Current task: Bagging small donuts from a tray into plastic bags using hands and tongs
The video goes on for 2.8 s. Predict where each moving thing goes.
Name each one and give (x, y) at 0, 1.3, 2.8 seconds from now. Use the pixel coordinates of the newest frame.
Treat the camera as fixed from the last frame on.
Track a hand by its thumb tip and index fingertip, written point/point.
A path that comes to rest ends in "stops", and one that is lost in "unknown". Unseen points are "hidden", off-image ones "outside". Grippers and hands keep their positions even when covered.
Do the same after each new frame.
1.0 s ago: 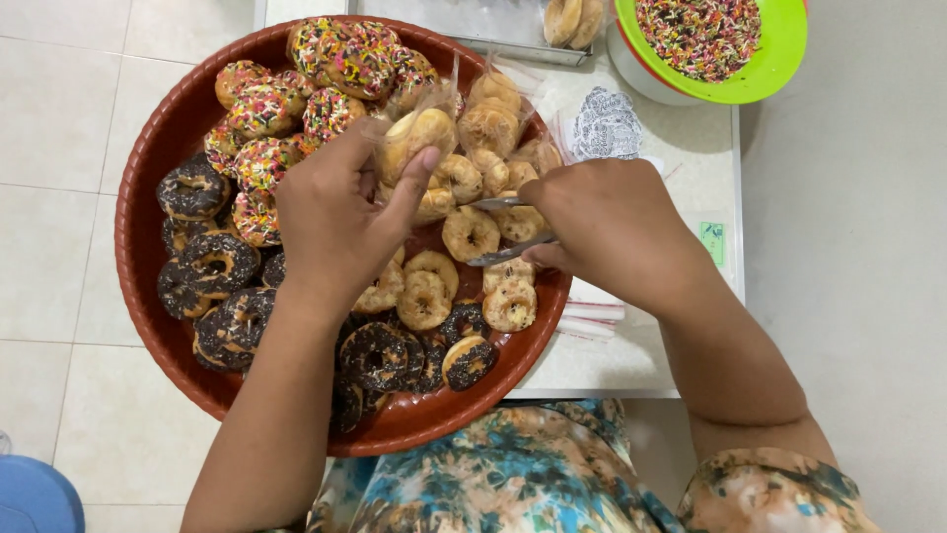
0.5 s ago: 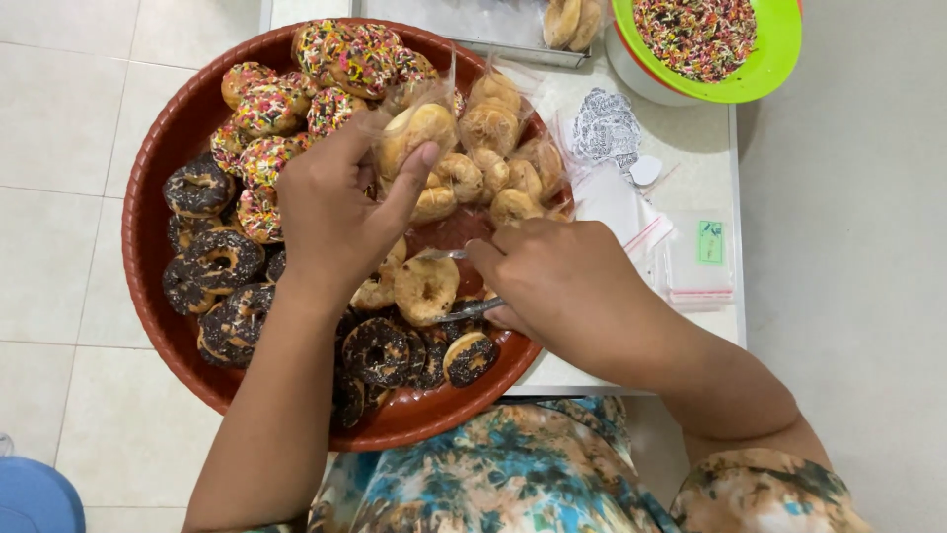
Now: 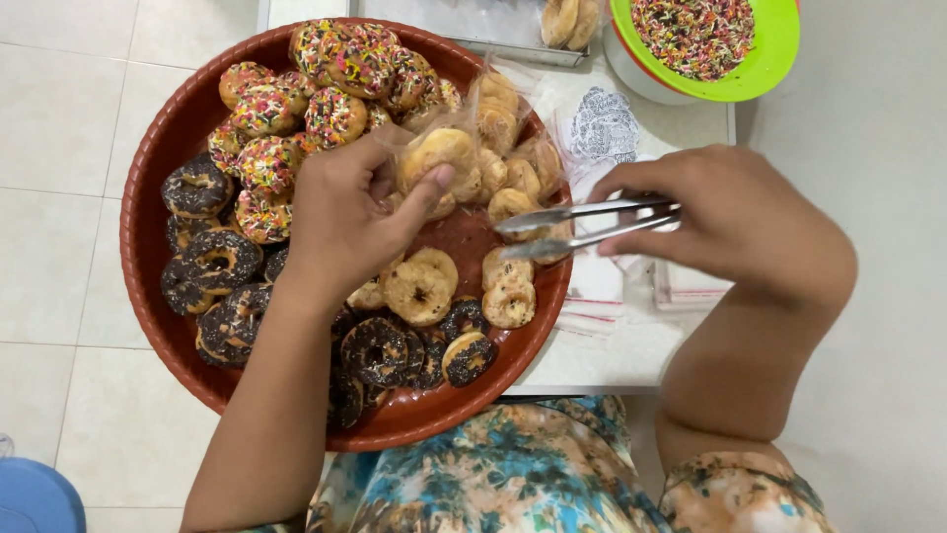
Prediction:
metal tongs: (589, 227) (630, 133) (623, 146)
clear plastic bag of small donuts: (436, 157) (445, 203) (450, 202)
left hand: (447, 173)/(423, 174) (448, 233)/(436, 200) (471, 210)/(445, 201)
right hand: (605, 251)/(596, 211) (615, 196)/(625, 169) (613, 187)/(617, 182)

